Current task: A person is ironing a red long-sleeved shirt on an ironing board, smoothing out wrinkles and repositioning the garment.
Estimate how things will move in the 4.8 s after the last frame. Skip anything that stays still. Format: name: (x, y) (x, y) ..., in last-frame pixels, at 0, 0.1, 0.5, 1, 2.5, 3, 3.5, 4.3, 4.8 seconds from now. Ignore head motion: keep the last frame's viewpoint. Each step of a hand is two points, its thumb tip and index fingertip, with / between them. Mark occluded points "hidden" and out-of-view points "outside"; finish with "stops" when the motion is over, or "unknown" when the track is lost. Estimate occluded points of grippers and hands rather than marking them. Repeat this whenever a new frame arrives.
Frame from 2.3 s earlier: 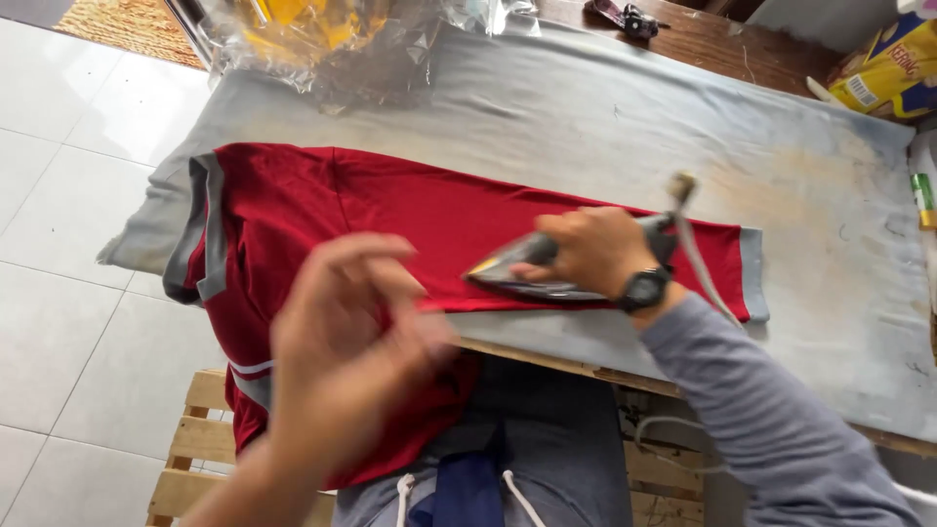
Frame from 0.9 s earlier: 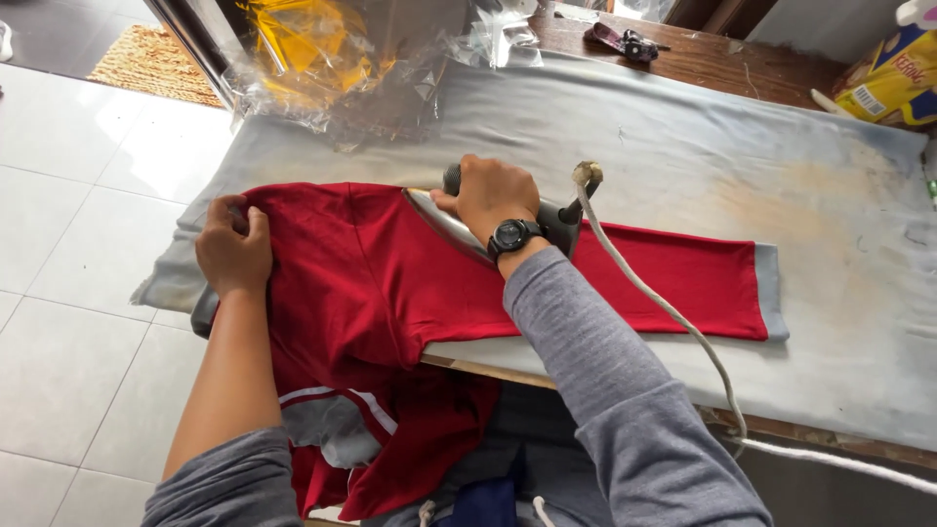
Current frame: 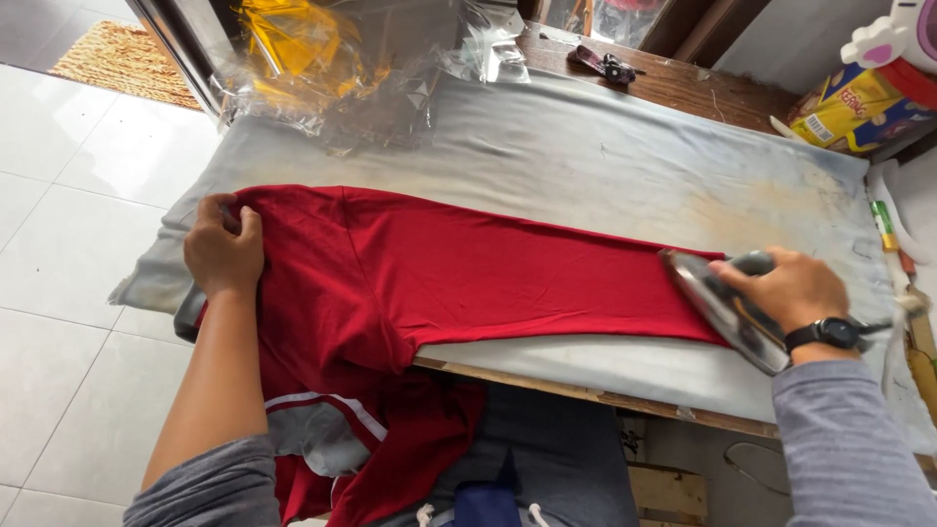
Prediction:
red long-sleeved shirt: (351, 307) (347, 309) (338, 303) (343, 303) (401, 426) outside (569, 385) (571, 261) (525, 295)
grey corded clothes iron: (747, 307) (698, 310) (450, 261) (527, 262) (839, 337) stops
left hand: (242, 211)/(234, 204) (243, 211)/(235, 205) (236, 211)/(226, 201) (234, 214)/(224, 204) (190, 413)/(191, 380) outside (124, 201)/(135, 175) (358, 234)/(364, 198) unknown
right hand: (713, 260)/(754, 282) (660, 278)/(699, 288) (398, 263)/(433, 234) (490, 220)/(537, 204) (683, 198)/(692, 209) unknown

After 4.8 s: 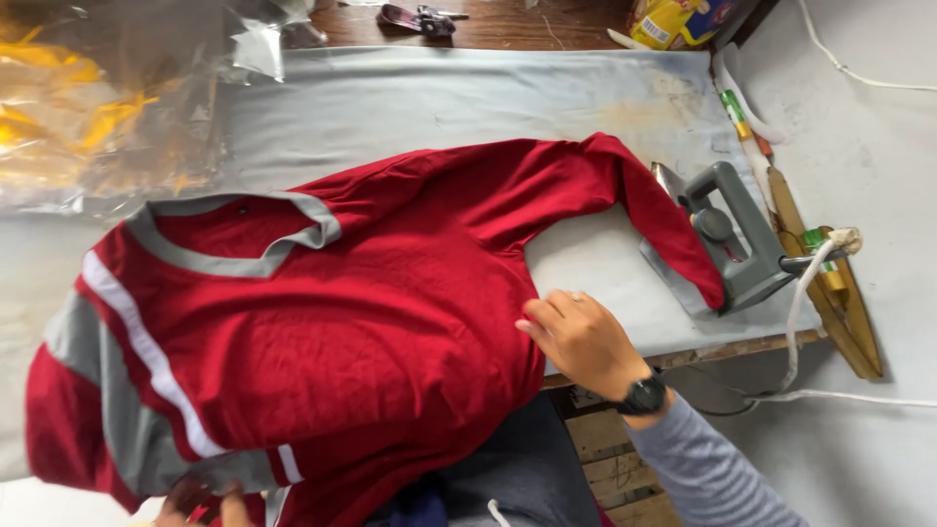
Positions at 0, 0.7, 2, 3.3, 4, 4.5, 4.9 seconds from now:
red long-sleeved shirt: (344, 351) (364, 369) (426, 406) (398, 370) (415, 370) (419, 378) (400, 377)
grey corded clothes iron: (717, 237) (717, 237) (717, 237) (717, 237) (728, 239) (655, 158) (450, 276)
right hand: (519, 329)/(525, 313) (511, 424)/(502, 395) (574, 337)/(587, 331) (358, 251)/(355, 213) (713, 201)/(756, 220) (633, 162)/(715, 132) (412, 278)/(457, 243)

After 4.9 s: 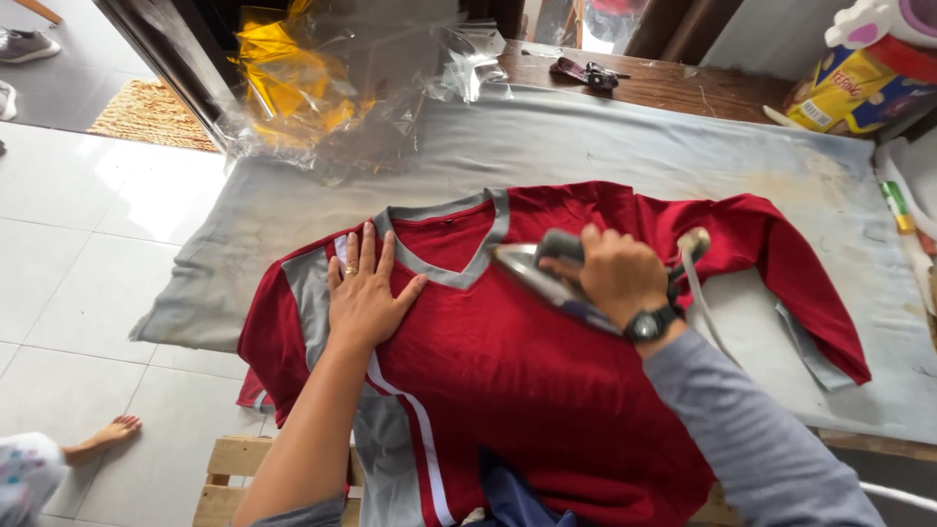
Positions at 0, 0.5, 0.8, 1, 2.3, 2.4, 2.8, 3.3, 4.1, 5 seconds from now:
red long-sleeved shirt: (512, 359) (504, 367) hidden hidden hidden (499, 373) (502, 368) (505, 362) (501, 362) (518, 342)
grey corded clothes iron: (578, 281) (578, 231) (591, 317) (590, 276) (575, 285) (573, 275) (570, 272) (654, 319) (568, 306) (400, 259)
right hand: (546, 273)/(594, 253) (550, 191)/(598, 198) (561, 287)/(611, 288) (564, 246)/(613, 248) (553, 243)/(602, 251) (553, 237)/(597, 245) (553, 227)/(595, 235) (630, 286)/(675, 292) (526, 281)/(571, 269) (371, 247)/(410, 236)

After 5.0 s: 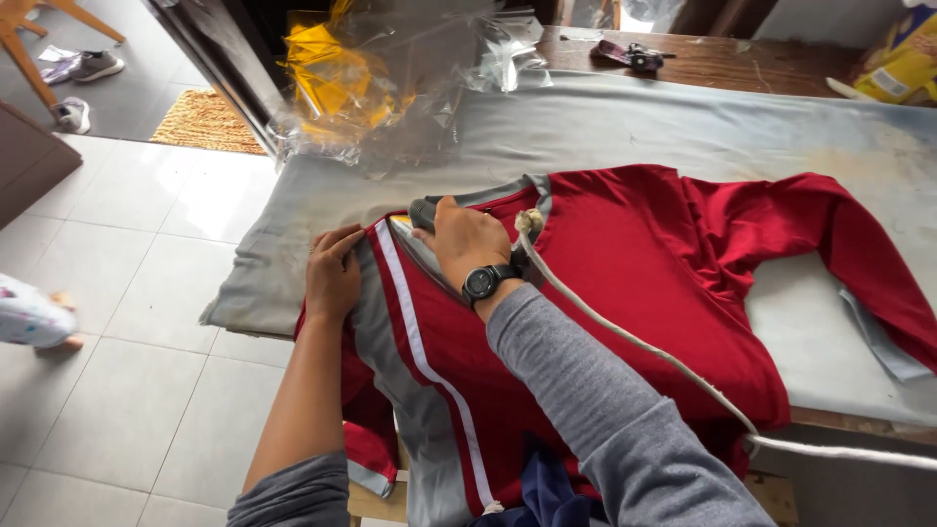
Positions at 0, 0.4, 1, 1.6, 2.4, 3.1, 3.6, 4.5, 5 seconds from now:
red long-sleeved shirt: (564, 329) (543, 309) (549, 347) (544, 346) (535, 359) (535, 363) (517, 351) (552, 346) (547, 341)
grey corded clothes iron: (447, 246) (559, 361) (626, 228) (668, 321) (644, 341) (498, 311) (450, 240) (721, 314) (644, 197)
left hand: (356, 254)/(365, 233) (364, 252)/(371, 234) (478, 253)/(438, 220) (473, 257)/(435, 224) (382, 371)/(377, 365) (325, 398)/(333, 394) (321, 403)/(317, 403) (318, 398)/(318, 404) (318, 401)/(315, 414)
right hand: (418, 236)/(455, 225) (532, 359)/(564, 326) (593, 198)/(637, 197) (635, 273)/(685, 278) (609, 335)/(657, 306) (465, 308)/(499, 275) (409, 235)/(451, 211) (695, 307)/(738, 288) (591, 192)/(641, 176)

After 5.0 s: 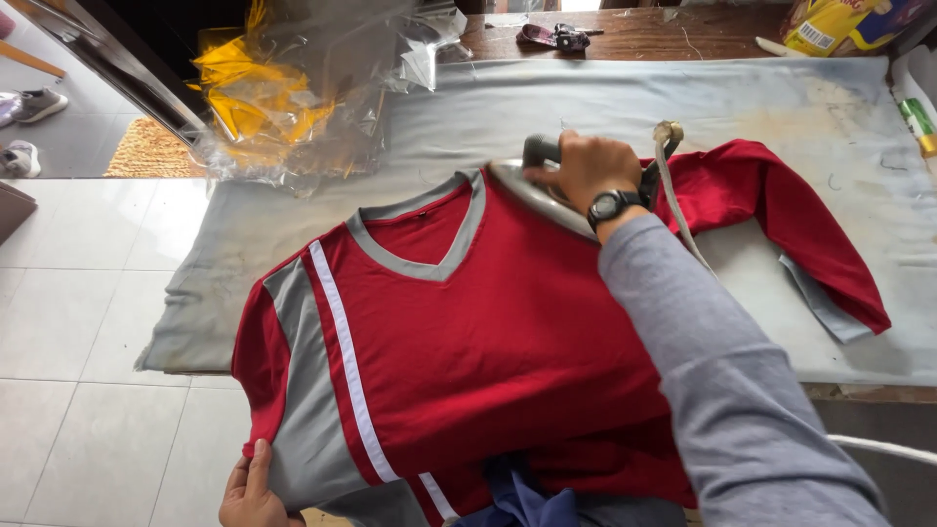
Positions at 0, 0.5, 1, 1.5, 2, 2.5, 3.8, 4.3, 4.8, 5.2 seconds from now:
red long-sleeved shirt: (490, 344) (487, 338) (491, 336) (498, 328) (527, 227) (533, 238) (544, 248) stops
grey corded clothes iron: (564, 187) (613, 338) (902, 281) (923, 287) (923, 287) (923, 287) (915, 280) (855, 255) (737, 188) (659, 301)
left hand: (262, 436)/(264, 448) (261, 434)/(265, 440) (307, 432)/(320, 421) (287, 389)/(289, 344) (295, 169)/(281, 144) (339, 242)/(307, 224) (384, 463)/(347, 411) unknown
right hand: (519, 185)/(568, 163) (582, 320)/(630, 300) (870, 230)/outside (643, 243)/(672, 218) (772, 25)/(796, 12) (718, 200)/(754, 174) (872, 298)/(927, 281) (815, 209)/(890, 179) (688, 154)/(752, 144) (623, 276)/(668, 262)

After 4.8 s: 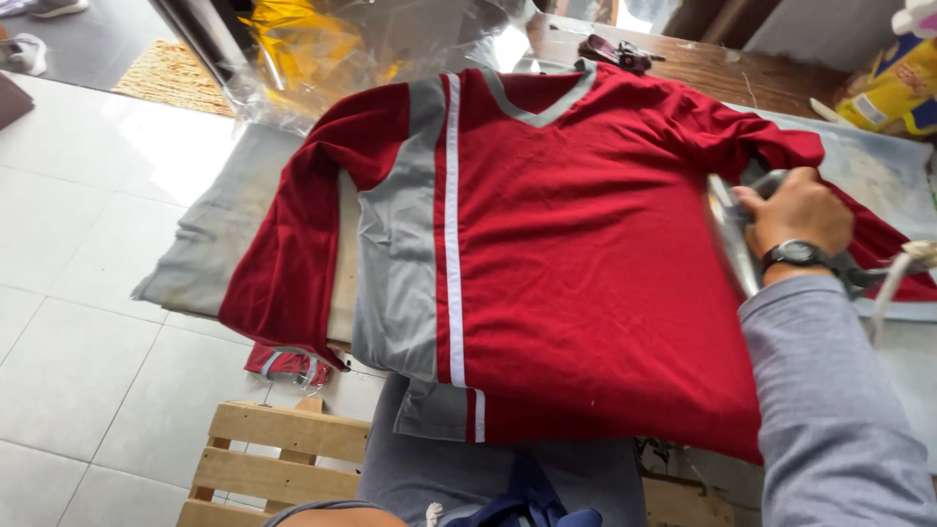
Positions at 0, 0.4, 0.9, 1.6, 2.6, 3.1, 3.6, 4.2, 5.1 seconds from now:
red long-sleeved shirt: (564, 256) (564, 256) (564, 256) (540, 254) (543, 242) (542, 230) (539, 243) (543, 266) (535, 245)
grey corded clothes iron: (761, 234) (672, 330) (684, 215) (569, 179) (423, 258) (454, 301) (747, 248) (577, 237) (533, 191)
left hand: (744, 346)/(746, 361) (655, 378)/(670, 392) unknown
right hand: (719, 192)/(782, 195) (639, 299)/(684, 293) (649, 185)/(698, 190) (530, 162)/(572, 151) (375, 279)/(406, 246) (413, 317)/(440, 281) (705, 214)/(765, 225) (532, 244)/(562, 207) (495, 190)/(519, 167)

